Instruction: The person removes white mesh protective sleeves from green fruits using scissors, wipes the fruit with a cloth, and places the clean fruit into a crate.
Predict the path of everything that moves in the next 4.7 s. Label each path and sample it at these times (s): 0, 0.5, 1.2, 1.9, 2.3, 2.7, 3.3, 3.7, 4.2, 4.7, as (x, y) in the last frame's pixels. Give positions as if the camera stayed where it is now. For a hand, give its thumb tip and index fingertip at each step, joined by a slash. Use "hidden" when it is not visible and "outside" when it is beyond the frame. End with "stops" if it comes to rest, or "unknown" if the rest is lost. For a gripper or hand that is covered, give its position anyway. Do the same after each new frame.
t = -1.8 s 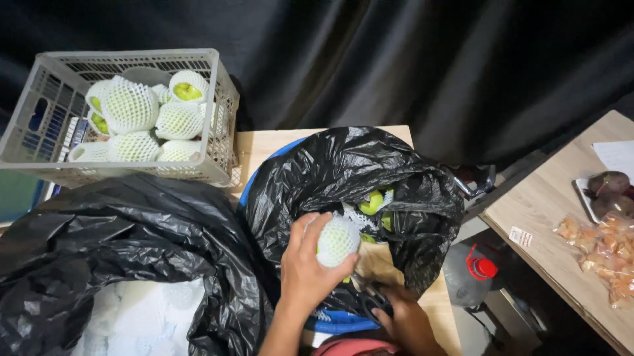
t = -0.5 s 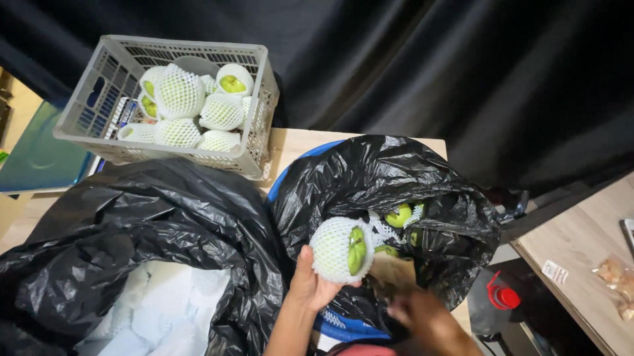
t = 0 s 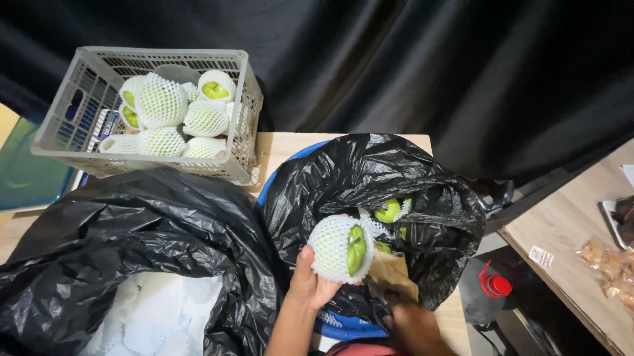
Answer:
green fruit in white mesh sleeve: (341, 248) (331, 240) (331, 233) (331, 238) (331, 239) (334, 240) (341, 246) (342, 245) (351, 249) (348, 250)
black-handled scissors: (384, 301) (393, 309) (401, 286) (395, 285) (393, 285) (390, 283) (396, 284) stops
left hand: (308, 249)/(346, 218) (300, 245)/(332, 218) (313, 244)/(325, 204) (324, 260)/(325, 207) (323, 261)/(325, 208) (323, 260)/(331, 208) (333, 263)/(338, 212) (338, 266)/(338, 214) (348, 269)/(349, 218) (338, 265)/(345, 218)
right hand: (388, 321)/(384, 292) (409, 318)/(409, 312) (416, 337)/(420, 310) (407, 328)/(414, 309) (398, 324)/(412, 306) (408, 324)/(421, 318) (396, 324)/(427, 315) (405, 322)/(426, 311) (393, 323)/(424, 310) (399, 327)/(434, 319)

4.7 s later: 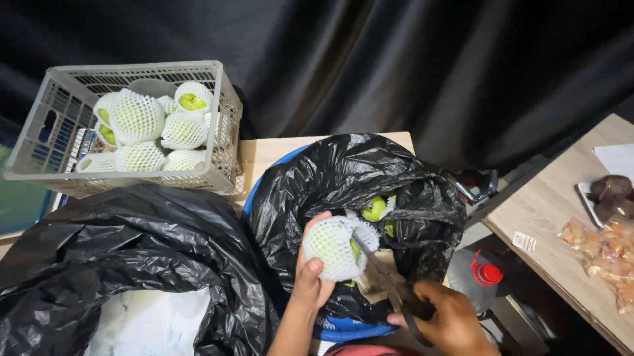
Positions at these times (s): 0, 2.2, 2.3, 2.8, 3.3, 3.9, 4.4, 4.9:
green fruit in white mesh sleeve: (336, 248) (76, 131) (79, 138) (86, 145) stops
black-handled scissors: (388, 280) hidden hidden hidden hidden (372, 296) hidden hidden
beige cloth: (377, 275) (377, 275) (377, 275) (377, 275) (377, 275) (377, 275) (366, 277) (464, 250)
left hand: (322, 263)/(328, 216) (84, 119)/(43, 136) (82, 123)/(49, 144) (78, 127)/(56, 150) (90, 6)/(74, 29) (374, 241)/(361, 237) (373, 254)/(358, 243) (367, 265)/(364, 212)

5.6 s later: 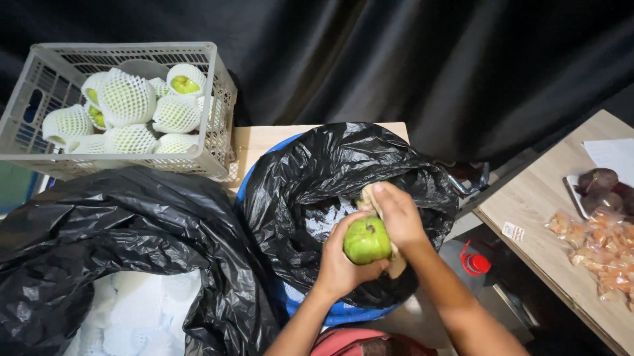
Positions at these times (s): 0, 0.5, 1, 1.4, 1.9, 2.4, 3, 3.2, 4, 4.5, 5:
beige cloth: (384, 229) (385, 228) (393, 257) (388, 235) (394, 254) (363, 230) (352, 241) (349, 246) (360, 247) (395, 287) (369, 284)
green fruit: (367, 240) (349, 222) (376, 253) (365, 228) (371, 250) (354, 239) (333, 233) (338, 240) (350, 263) (337, 245) (346, 240)
left hand: (387, 263)/(366, 216) (364, 239)/(343, 200) (380, 278)/(377, 226) (366, 243)/(350, 204) (386, 275)/(353, 218) (367, 254)/(343, 205) (328, 237)/(327, 213) (331, 240)/(346, 225) (373, 290)/(326, 221) (348, 251)/(320, 216) (300, 276)/(291, 258)
right hand: (376, 187)/(366, 200) (404, 210)/(372, 191) (363, 205)/(349, 212) (402, 199)/(378, 190) (374, 207)/(366, 205) (366, 239)/(353, 209) (351, 251)/(339, 228) (346, 251)/(335, 229) (346, 235)/(341, 232) (357, 254)/(354, 244) (363, 254)/(344, 234)

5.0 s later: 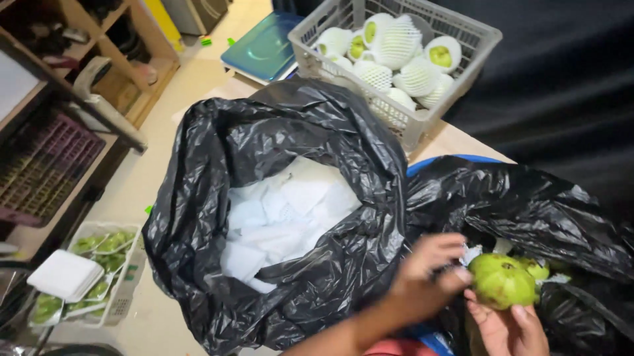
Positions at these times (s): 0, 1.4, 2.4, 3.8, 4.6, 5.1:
beige cloth: (477, 334) hidden outside (503, 349) (508, 352) (498, 348)
green fruit: (502, 281) (493, 306) (504, 304) (534, 293) (539, 290) (521, 290)
white mesh sleeve: hidden (435, 293) (497, 301) (528, 261) (545, 269) (535, 274)
left hand: (467, 274)/(463, 254) (445, 258)/(456, 263) (511, 261)/(508, 260) (552, 306)/(559, 301) (543, 307)/(559, 301) (550, 309)/(554, 271)
right hand: (514, 307)/(499, 274) (532, 346)/(485, 273) (501, 326)/(512, 274) (539, 305)/(557, 271) (519, 312)/(558, 275) (521, 310)/(542, 279)

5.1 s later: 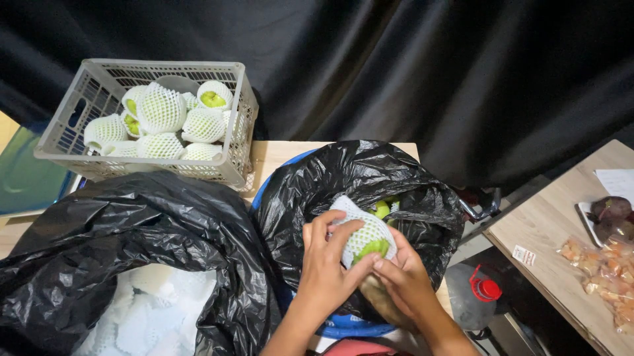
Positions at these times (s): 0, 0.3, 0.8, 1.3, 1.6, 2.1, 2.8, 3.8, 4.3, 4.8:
beige cloth: (381, 300) (386, 299) (392, 301) (386, 299) hidden hidden hidden (380, 278) (381, 279) (367, 318)
green fruit: (369, 244) (374, 247) (371, 247) (379, 241) (382, 240) (379, 233) (383, 227) (347, 251) (304, 241) (307, 242)
white mesh sleeve: (362, 230) (366, 234) (366, 239) (375, 233) (382, 241) (380, 236) (384, 235) (355, 250) (306, 234) (311, 234)
left hand: (375, 255)/(361, 225) (352, 251)/(364, 226) (389, 283)/(394, 272) (366, 265)/(359, 241) (376, 276)/(379, 266) (360, 264)/(368, 244) (365, 271)/(363, 259) (316, 234)/(356, 233) (278, 238)/(306, 224) (281, 239)/(302, 223)
right hand: (374, 261)/(377, 224) (373, 266)/(381, 222) (371, 259)/(383, 218) (376, 273)/(393, 225) (362, 309)/(384, 260) (349, 306)/(362, 269) (355, 258)/(357, 233) (401, 257)/(345, 285) (369, 290)/(366, 265) (381, 285)/(380, 298)

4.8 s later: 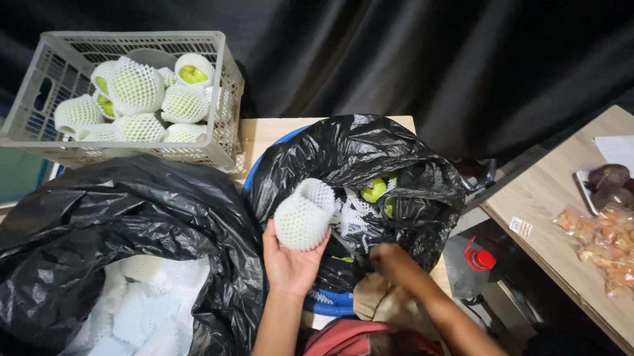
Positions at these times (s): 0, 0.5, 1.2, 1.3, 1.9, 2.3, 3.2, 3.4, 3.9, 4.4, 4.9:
black-handled scissors: hidden (365, 263) (382, 221) (379, 218) (387, 224) (393, 253) (369, 266) (369, 264) (366, 257) (368, 258) (373, 263)
green fruit: (300, 222) (300, 226) (294, 220) (291, 217) (295, 213) (296, 207) (317, 206) stops
white mesh sleeve: (304, 215) (304, 219) (303, 214) (300, 212) (304, 209) (305, 203) (328, 204) stops
left hand: (272, 221)/(295, 203) (269, 225)/(291, 207) (291, 222)/(272, 196) (287, 221)/(270, 194) (292, 215)/(274, 191) (301, 208)/(275, 185) (329, 208)/(298, 182) (329, 210)/(295, 182) (333, 214)/(299, 184) (333, 211)/(302, 184) (328, 210)/(302, 186)
right hand: (377, 261)/(376, 274) (374, 275)/(365, 262) (390, 269)/(380, 225) (384, 265)/(376, 221) (393, 264)/(377, 228) (401, 291)/(384, 255) (396, 329)/(363, 266) (381, 323)/(363, 261) (373, 306)/(357, 260) (373, 286)/(360, 271) (380, 300)/(361, 277)

